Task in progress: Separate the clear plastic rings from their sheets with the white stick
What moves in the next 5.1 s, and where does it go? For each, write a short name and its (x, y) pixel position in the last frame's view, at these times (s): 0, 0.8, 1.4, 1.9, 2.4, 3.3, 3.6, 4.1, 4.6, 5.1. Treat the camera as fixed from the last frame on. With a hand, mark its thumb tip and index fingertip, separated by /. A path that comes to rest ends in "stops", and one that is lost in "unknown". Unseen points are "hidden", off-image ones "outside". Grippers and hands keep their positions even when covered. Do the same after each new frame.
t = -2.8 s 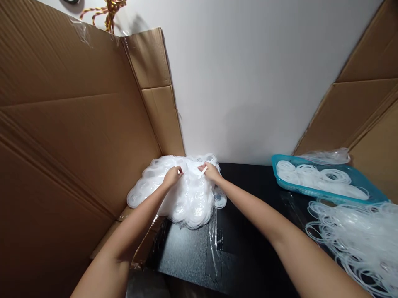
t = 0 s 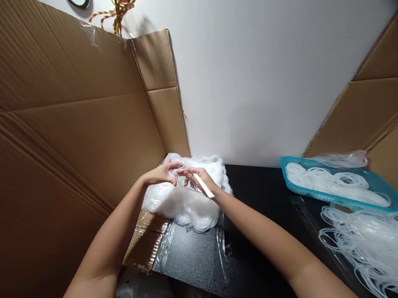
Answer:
white stick: (203, 185) (253, 195) outside (396, 157) (365, 296) (359, 252) (358, 252) (389, 251) outside outside
clear plastic sheet of rings: (183, 195) (178, 195) (180, 234) (255, 154) (255, 211) (259, 209) stops
right hand: (185, 171)/(179, 173) (217, 175)/(210, 173) (282, 172)/(268, 174) (327, 145)/(311, 146) (332, 262)/(309, 239) (319, 249)/(325, 256) (319, 250)/(330, 261) (348, 228)/(337, 228) (393, 221)/(397, 232) (346, 210)/(355, 213)

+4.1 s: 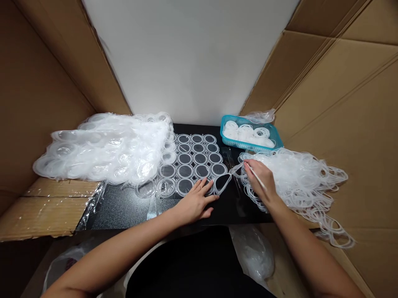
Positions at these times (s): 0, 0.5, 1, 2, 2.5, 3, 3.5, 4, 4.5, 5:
white stick: (256, 176) (291, 167) (268, 160) (232, 166) (232, 173) (272, 155) (266, 158) (229, 159) (222, 176) (232, 152)
left hand: (212, 211)/(220, 198) (214, 190)/(217, 184) (224, 205)/(229, 184) (211, 190)/(215, 178) (211, 190)/(216, 178) (208, 200)/(216, 186) (212, 200)/(213, 180) (209, 183)/(212, 172) (209, 183)/(212, 172) (211, 171)/(212, 161)
right hand: (242, 168)/(237, 169) (264, 159)/(265, 165) (242, 155)/(247, 157) (218, 171)/(222, 175) (217, 175)/(216, 178) (261, 154)/(261, 158) (242, 153)/(243, 157) (214, 165)/(216, 166) (214, 168)/(213, 171) (220, 150)/(220, 154)

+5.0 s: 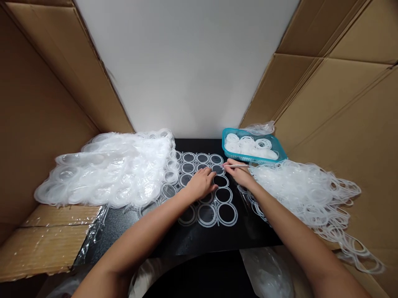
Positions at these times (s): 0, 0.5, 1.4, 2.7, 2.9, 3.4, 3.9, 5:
white stick: (238, 166) (232, 167) (243, 179) (230, 176) (225, 175) (226, 175) (259, 167) (236, 180)
clear plastic sheet of rings: (195, 187) (195, 188) (197, 206) (197, 206) (196, 207) (196, 207) (200, 200) (202, 199)
left hand: (217, 188)/(217, 176) (214, 188)/(216, 177) (225, 203)/(223, 186) (212, 198)/(209, 182) (211, 200)/(209, 183) (211, 200)/(209, 183) (221, 194)/(219, 178) (218, 206)/(219, 191)
right hand: (225, 166)/(226, 169) (219, 171)/(222, 174) (230, 176)/(230, 180) (222, 170)/(221, 175) (212, 177)/(212, 180) (211, 178)/(211, 181) (248, 159)/(244, 161) (221, 184)/(223, 187)

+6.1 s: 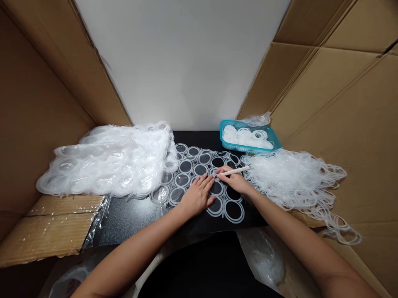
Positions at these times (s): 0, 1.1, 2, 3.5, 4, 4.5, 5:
white stick: (233, 171) (242, 185) (233, 189) (233, 189) (233, 204) (279, 173) (307, 177)
clear plastic sheet of rings: (201, 180) (200, 180) (200, 180) (200, 180) (200, 179) (200, 180) (201, 171)
left hand: (215, 197)/(216, 180) (214, 207)/(215, 194) (210, 212)/(214, 197) (209, 208)/(213, 197) (207, 208)/(212, 198) (207, 209)/(211, 198) (223, 176)/(229, 169)
right hand: (218, 175)/(221, 179) (226, 176)/(224, 179) (217, 191)/(219, 195) (216, 190)/(218, 196) (219, 189)/(212, 190) (260, 164)/(258, 166) (278, 161)/(279, 166)

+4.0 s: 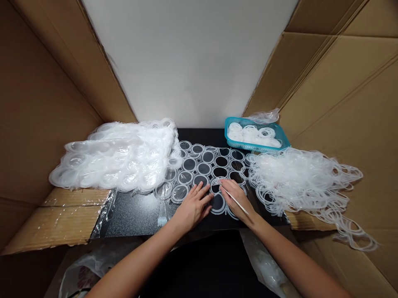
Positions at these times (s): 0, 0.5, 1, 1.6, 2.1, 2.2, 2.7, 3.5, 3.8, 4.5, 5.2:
white stick: (236, 202) (285, 172) (317, 177) (245, 186) (243, 185) (242, 188) (253, 168) (289, 169) (221, 184) (228, 193) (220, 172)
clear plastic sheet of rings: (203, 176) (203, 177) (204, 168) (204, 172) stops
left hand: (210, 206)/(214, 196) (210, 206)/(214, 196) (227, 173)/(233, 167) (217, 206)/(222, 194) (216, 206)/(221, 196) (216, 206)/(221, 196) (215, 211)/(221, 198) (210, 213)/(215, 199) (201, 211)/(205, 199) (200, 212)/(205, 201) (202, 197)/(204, 187)
right hand: (222, 187)/(215, 188) (266, 162)/(263, 164) (285, 159)/(286, 165) (226, 188)/(231, 193) (224, 188)/(230, 193) (223, 190)/(226, 195) (243, 160)/(240, 165) (258, 160)/(258, 164) (205, 193)/(209, 196) (219, 182)/(213, 182) (205, 179)/(207, 183)

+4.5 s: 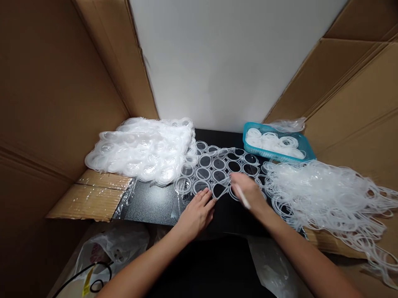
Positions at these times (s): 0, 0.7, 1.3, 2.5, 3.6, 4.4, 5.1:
white stick: (242, 196) (235, 174) (244, 173) (230, 204) (241, 175) (253, 169) (264, 164)
clear plastic sheet of rings: (218, 175) (218, 174) (218, 173) (219, 181) (220, 187) stops
left hand: (211, 211)/(217, 201) (215, 196)/(217, 187) (212, 198)/(218, 190) (213, 197)/(218, 188) (219, 193)/(222, 183) (219, 198)/(222, 186) (225, 192)/(226, 180)
right hand: (234, 183)/(228, 183) (220, 179)/(221, 184) (235, 168)/(231, 171) (221, 184)/(217, 187) (225, 176)/(225, 181) unknown

